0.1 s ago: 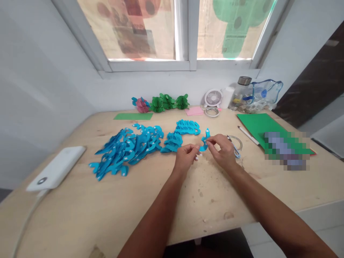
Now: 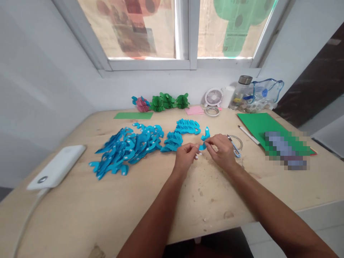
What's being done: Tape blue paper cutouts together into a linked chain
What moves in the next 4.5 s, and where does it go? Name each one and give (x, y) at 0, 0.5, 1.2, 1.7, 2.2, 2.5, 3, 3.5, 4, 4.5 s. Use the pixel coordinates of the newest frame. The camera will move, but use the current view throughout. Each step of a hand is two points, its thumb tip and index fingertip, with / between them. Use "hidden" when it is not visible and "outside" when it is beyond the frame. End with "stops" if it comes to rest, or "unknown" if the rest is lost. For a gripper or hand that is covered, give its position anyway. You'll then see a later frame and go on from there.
right hand: (206, 144)/(206, 145) (204, 146)/(204, 149) (205, 145)/(205, 149) (201, 147)/(203, 151) (201, 147)/(203, 152) (200, 148)/(202, 152) (200, 148)/(202, 151) stops

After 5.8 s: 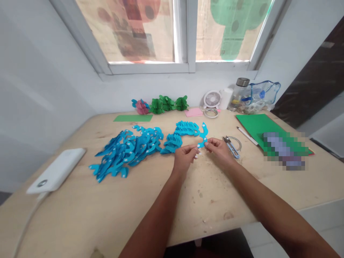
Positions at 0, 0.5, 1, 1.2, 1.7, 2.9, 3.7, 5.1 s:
blue curved paper cutout: (203, 136) (203, 136) (197, 140) (196, 141) (195, 142) (195, 144) (197, 142) (199, 139)
right hand: (204, 143)/(206, 148) (203, 147)/(201, 147) (201, 148)/(200, 149) stops

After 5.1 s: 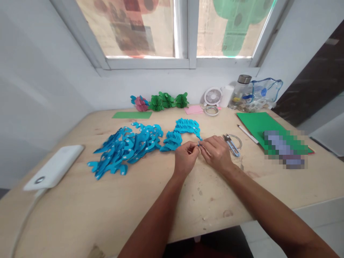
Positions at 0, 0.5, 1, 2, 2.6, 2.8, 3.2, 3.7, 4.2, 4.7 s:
blue curved paper cutout: (199, 137) (199, 137) (200, 137) (201, 136) (206, 133) (204, 133) (203, 133) (205, 133) (202, 135) (198, 140)
left hand: (197, 148)/(200, 151) (197, 149)/(201, 151) (197, 149)/(200, 152) (196, 147)/(199, 148) (198, 145)/(201, 149) (197, 143)/(199, 149) (198, 144)/(199, 152) (194, 140)/(197, 149) (196, 144)/(199, 150) (192, 140)/(195, 141)
right hand: (201, 147)/(200, 146) (201, 147)/(201, 148) (203, 144)/(203, 148) (204, 146)/(200, 144) (206, 139)/(207, 146) (205, 140)/(206, 145) (204, 140)/(205, 146) (206, 139)/(207, 145) (204, 141)/(205, 146) (201, 145)/(202, 151)

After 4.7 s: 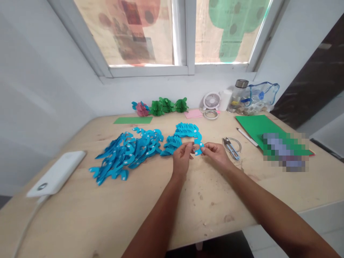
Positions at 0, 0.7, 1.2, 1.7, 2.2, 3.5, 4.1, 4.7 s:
blue curved paper cutout: (198, 143) (192, 145) (194, 147) (194, 148) (190, 153) (194, 149) (196, 149) (198, 148)
left hand: (192, 144)/(195, 145) (196, 147)/(193, 146) (195, 147)/(195, 145) (195, 148)/(196, 145) (192, 148)/(193, 147) (194, 147)/(192, 146) (195, 149)/(196, 148) (197, 151)/(198, 148)
right hand: (201, 148)/(202, 154) (200, 154)/(202, 159) (199, 153)/(201, 158) (200, 151)/(199, 156) (202, 148)/(200, 155) (204, 145)/(206, 148) (201, 151)/(201, 153) (202, 151)/(201, 154)

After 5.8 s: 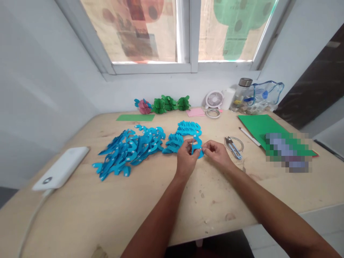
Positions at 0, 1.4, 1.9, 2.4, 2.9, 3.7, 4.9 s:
blue curved paper cutout: (198, 147) (187, 128) (195, 131) stops
pile of loose blue paper cutouts: (130, 150) (130, 150) (130, 150) (125, 146) stops
right hand: (202, 150)/(203, 151) (182, 132)/(181, 133) (207, 141)/(204, 140) (204, 143)/(201, 142) (199, 147)/(195, 146) (194, 151)/(192, 154) (210, 138)/(214, 134)

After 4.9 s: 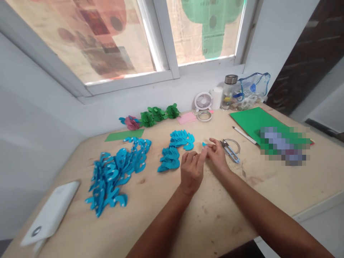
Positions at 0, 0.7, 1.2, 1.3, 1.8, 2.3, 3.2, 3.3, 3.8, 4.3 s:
blue curved paper cutout: (204, 145) (193, 165) (190, 159) (189, 163) (190, 161) (191, 160) (190, 164) (192, 168) (190, 165) (189, 162)
left hand: (203, 160)/(206, 151) (190, 158)/(180, 149) (188, 159)/(180, 149) (187, 159)/(180, 148) (187, 160)/(182, 150) (189, 161)/(185, 150) (189, 161)/(186, 154) (189, 160)/(184, 152) (188, 160)/(182, 151) (188, 161)/(178, 150)
right hand: (205, 147)/(209, 141) (193, 160)/(196, 148) (190, 163)/(191, 150) (191, 162)/(192, 150) (193, 158)/(193, 160) (193, 158)/(192, 160) (194, 161)/(188, 160) stops

